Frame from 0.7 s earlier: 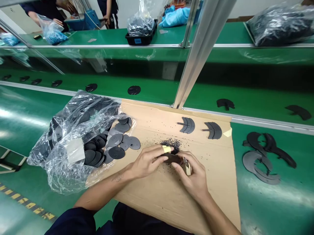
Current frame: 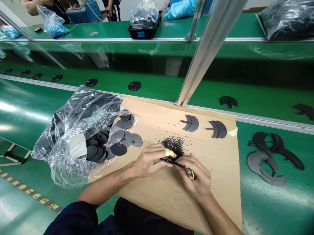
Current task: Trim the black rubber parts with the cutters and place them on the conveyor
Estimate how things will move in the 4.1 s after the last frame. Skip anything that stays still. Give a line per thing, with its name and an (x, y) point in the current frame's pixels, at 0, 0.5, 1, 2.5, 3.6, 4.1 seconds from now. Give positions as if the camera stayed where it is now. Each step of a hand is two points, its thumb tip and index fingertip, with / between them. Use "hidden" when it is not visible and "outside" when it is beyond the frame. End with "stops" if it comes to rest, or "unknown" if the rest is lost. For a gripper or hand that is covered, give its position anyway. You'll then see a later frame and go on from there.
yellow-handled cutters: (189, 173) (189, 172) (196, 171) (181, 160) (185, 164) (182, 165)
black rubber disc: (168, 161) (167, 161) (168, 158) (177, 161) (180, 161) (180, 162)
black crescent rubber part: (176, 164) (175, 163) (175, 161) (182, 162) (187, 164) (186, 165)
right hand: (178, 164)/(176, 162) (178, 164)/(176, 161) (181, 162)/(180, 160) (187, 157)/(180, 150) (186, 159)/(178, 154) (186, 157)/(179, 154)

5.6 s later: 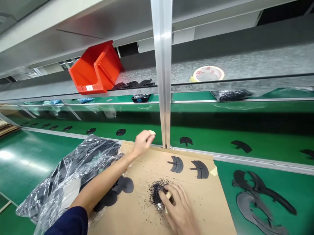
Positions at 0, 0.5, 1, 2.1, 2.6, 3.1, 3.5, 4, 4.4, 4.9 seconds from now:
yellow-handled cutters: (166, 199) (171, 200) (176, 202) (178, 197) (181, 199) (177, 204) (175, 203) (176, 204) (176, 206) (174, 206)
black rubber disc: (128, 185) (128, 185) (128, 185) (127, 181) (155, 192) (151, 182) (154, 191) (155, 193) stops
black crescent rubber part: (186, 140) (189, 140) (187, 142) (164, 204) (170, 210) (165, 221) (164, 214) (164, 212) (164, 211) (164, 207)
left hand: (155, 136)/(156, 137) (184, 138)/(186, 140) (184, 139)/(186, 138) (124, 180)/(126, 183) (158, 190)/(166, 186) (153, 180)/(157, 174) (155, 194)/(155, 183) (157, 197)/(158, 185) (156, 195)/(159, 185) (155, 199)/(159, 188)

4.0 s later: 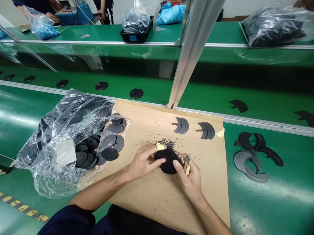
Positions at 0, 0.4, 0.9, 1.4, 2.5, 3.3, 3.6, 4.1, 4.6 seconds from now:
yellow-handled cutters: (186, 166) (186, 167) (185, 168) (181, 176) (185, 166) (173, 163) (176, 160) (177, 161) (178, 157)
black rubber disc: (165, 158) (164, 159) (165, 160) (160, 164) (159, 157) (156, 163) (157, 162) (159, 158) (158, 157)
black crescent rubber part: (170, 166) (169, 165) (169, 164) (168, 168) (165, 159) (162, 164) (163, 164) (164, 159) (165, 158)
left hand: (165, 158)/(167, 148) (164, 157)/(168, 147) (163, 160)/(169, 152) (167, 169)/(170, 160) (164, 162)/(164, 155) (165, 167)/(167, 160) (165, 167)/(168, 159) (160, 157)/(165, 152) (161, 158)/(163, 153)
right hand: (175, 158)/(174, 159) (173, 159)/(173, 159) (171, 162)/(172, 158) (171, 167)/(166, 166) (174, 159)/(172, 157) (176, 159)/(170, 160) (181, 158)/(174, 155) (174, 157)/(175, 148) (176, 155)/(176, 145)

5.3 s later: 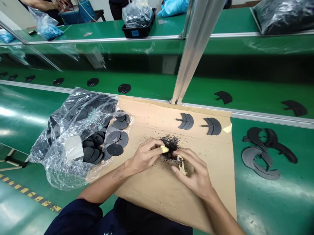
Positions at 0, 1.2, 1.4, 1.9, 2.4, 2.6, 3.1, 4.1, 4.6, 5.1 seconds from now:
yellow-handled cutters: (181, 164) (180, 158) (180, 158) (179, 158) (179, 159) (179, 159) (179, 159) (181, 160) (184, 155) (175, 165)
black rubber disc: (167, 155) (166, 156) (166, 156) (166, 157) (166, 157) (166, 158) (166, 157) (166, 159) (163, 155) (157, 155)
black crescent rubber part: (171, 157) (171, 159) (171, 160) (171, 161) (171, 161) (171, 161) (171, 161) (171, 163) (169, 157) (163, 156)
left hand: (160, 149)/(169, 149) (165, 154)/(169, 151) (165, 155)/(170, 151) (164, 156)/(171, 152) (164, 156)/(171, 152) (164, 156)/(172, 153) (164, 156)/(171, 154) (165, 157)/(170, 155) (162, 154)/(170, 150) (165, 159)/(170, 148)
right hand: (174, 162)/(174, 152) (180, 156)/(176, 145) (180, 156)/(176, 147) (179, 157)/(175, 148) (179, 158)/(175, 146) (179, 158)/(175, 147) (179, 158)/(175, 147) (181, 157)/(179, 151) (185, 153)/(183, 145) (176, 161)/(174, 159)

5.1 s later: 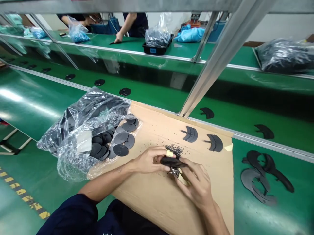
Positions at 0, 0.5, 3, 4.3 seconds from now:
yellow-handled cutters: (179, 176) (183, 171) (194, 174) (196, 165)
black rubber disc: (170, 161) (166, 108) (147, 97) (147, 97)
black crescent rubber part: (175, 163) (169, 109) (149, 97) (149, 97)
black rubber disc: (121, 150) (121, 150) (126, 149) (164, 144)
black crescent rubber part: (208, 112) (208, 112) hidden (183, 161)
left hand: (172, 168)/(176, 158) (164, 108)/(165, 109) (124, 151)/(135, 146) (170, 141)/(169, 140)
right hand: (180, 172)/(179, 169) (185, 168)/(183, 160) (189, 170)/(188, 164) (181, 157)/(181, 151)

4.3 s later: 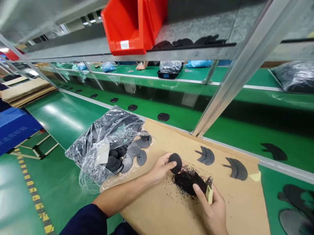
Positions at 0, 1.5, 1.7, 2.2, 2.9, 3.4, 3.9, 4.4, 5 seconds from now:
yellow-handled cutters: (210, 191) (206, 191) (206, 192) (202, 194) (201, 195) (201, 198) (199, 202) (199, 202) (193, 192)
black rubber disc: (175, 163) (180, 174) (181, 175) (183, 179) (182, 179) (182, 181) (180, 182) (180, 182) (180, 178)
black crescent rubber part: (195, 185) (191, 185) (192, 186) (188, 189) (187, 189) (188, 186) (187, 190) (187, 189) (184, 183)
left hand: (180, 160)/(179, 159) (185, 176)/(183, 169) (183, 175)/(181, 169) (181, 180)/(179, 172) (181, 179)/(180, 170) (183, 187)/(187, 179) (186, 191)/(188, 182) (186, 194)/(189, 184) (184, 187)/(186, 180)
right hand: (193, 180)/(192, 173) (191, 184)/(192, 177) (192, 183)/(191, 177) (189, 186)/(186, 178) (188, 187)/(186, 179) (189, 189)/(190, 184) (189, 192)/(186, 190) (188, 192)/(186, 191) (192, 189)/(187, 177)

